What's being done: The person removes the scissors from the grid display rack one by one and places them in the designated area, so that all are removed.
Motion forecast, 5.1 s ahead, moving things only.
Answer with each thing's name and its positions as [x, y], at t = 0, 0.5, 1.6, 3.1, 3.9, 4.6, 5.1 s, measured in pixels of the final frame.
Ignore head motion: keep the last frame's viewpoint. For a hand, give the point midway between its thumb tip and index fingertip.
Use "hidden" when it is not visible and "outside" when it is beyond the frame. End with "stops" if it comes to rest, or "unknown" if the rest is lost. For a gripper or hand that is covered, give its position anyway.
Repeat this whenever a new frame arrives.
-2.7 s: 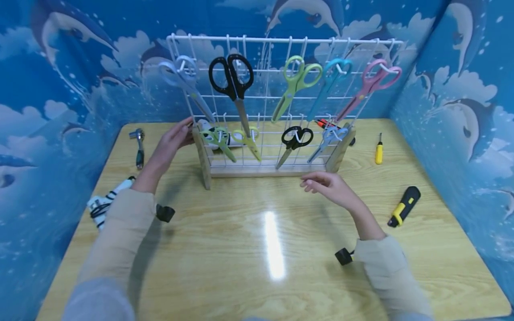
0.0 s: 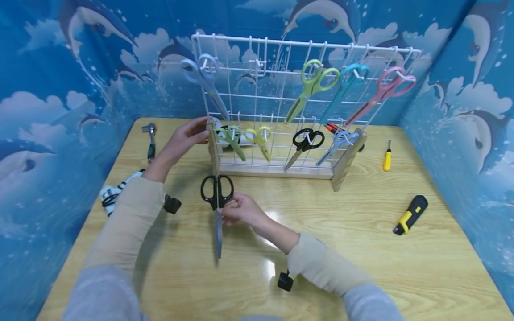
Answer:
large black-handled scissors: [218, 212] [207, 234] stops
periwinkle blue safety scissors: [210, 87] [210, 87] [210, 87] [210, 87] [208, 88] [218, 149] [236, 205]
right hand: [219, 210] [207, 234] [207, 236] [220, 100] [209, 96] [219, 158] [235, 208]

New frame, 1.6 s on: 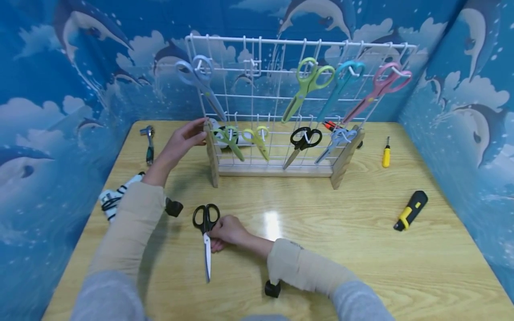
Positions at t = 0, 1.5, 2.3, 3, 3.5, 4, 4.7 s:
periwinkle blue safety scissors: [206, 88] [206, 88] [204, 89] [215, 150] [235, 205] [236, 225] [230, 228]
right hand: [207, 238] [216, 100] [205, 97] [217, 158] [234, 209] [235, 228] [229, 231]

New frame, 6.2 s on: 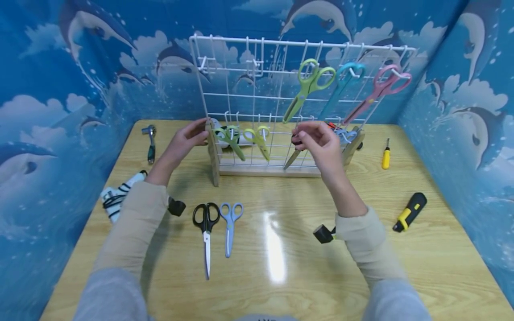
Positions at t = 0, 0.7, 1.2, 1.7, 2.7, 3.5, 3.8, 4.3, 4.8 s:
light green safety scissors: [304, 91] [304, 91] [302, 94] [307, 90] [274, 183] [263, 221] [262, 223] [257, 223] [254, 225]
right hand: [297, 131] [305, 102] [297, 101] [303, 98] [273, 188] [263, 225] [262, 224] [257, 225] [255, 226]

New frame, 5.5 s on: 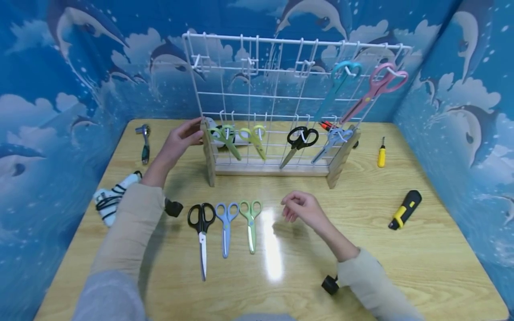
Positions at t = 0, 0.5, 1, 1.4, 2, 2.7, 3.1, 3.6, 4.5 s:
teal safety scissors: [333, 91] [333, 91] [333, 91] [332, 92] [338, 92] [333, 134] [301, 180] [278, 217] [272, 223]
right hand: [282, 202] [327, 150] [343, 101] [336, 95] [338, 97] [334, 140] [306, 183] [279, 217] [273, 225]

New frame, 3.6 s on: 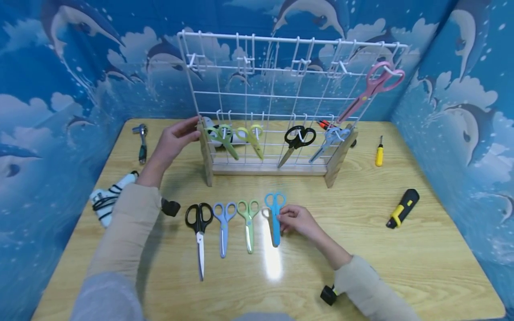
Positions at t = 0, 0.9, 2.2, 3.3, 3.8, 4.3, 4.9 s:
pink safety scissors: [369, 92] [369, 92] [368, 92] [383, 99] [381, 131] [326, 177] [298, 217]
right hand: [276, 217] [271, 225] [364, 107] [379, 107] [375, 140] [328, 186] [299, 221]

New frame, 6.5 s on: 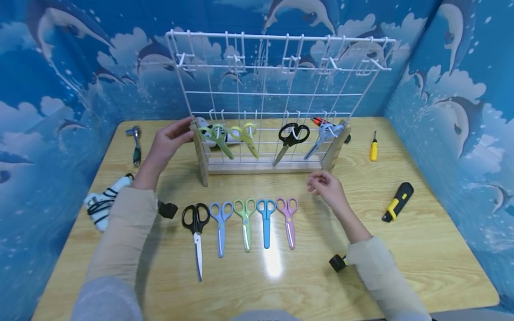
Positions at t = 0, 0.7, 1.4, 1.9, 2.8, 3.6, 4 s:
light blue craft scissors: [321, 140] [320, 142] [325, 152] [330, 167] [317, 210] [311, 218] [309, 217]
right hand: [308, 178] [320, 149] [326, 157] [332, 173] [319, 213] [313, 219] [311, 204]

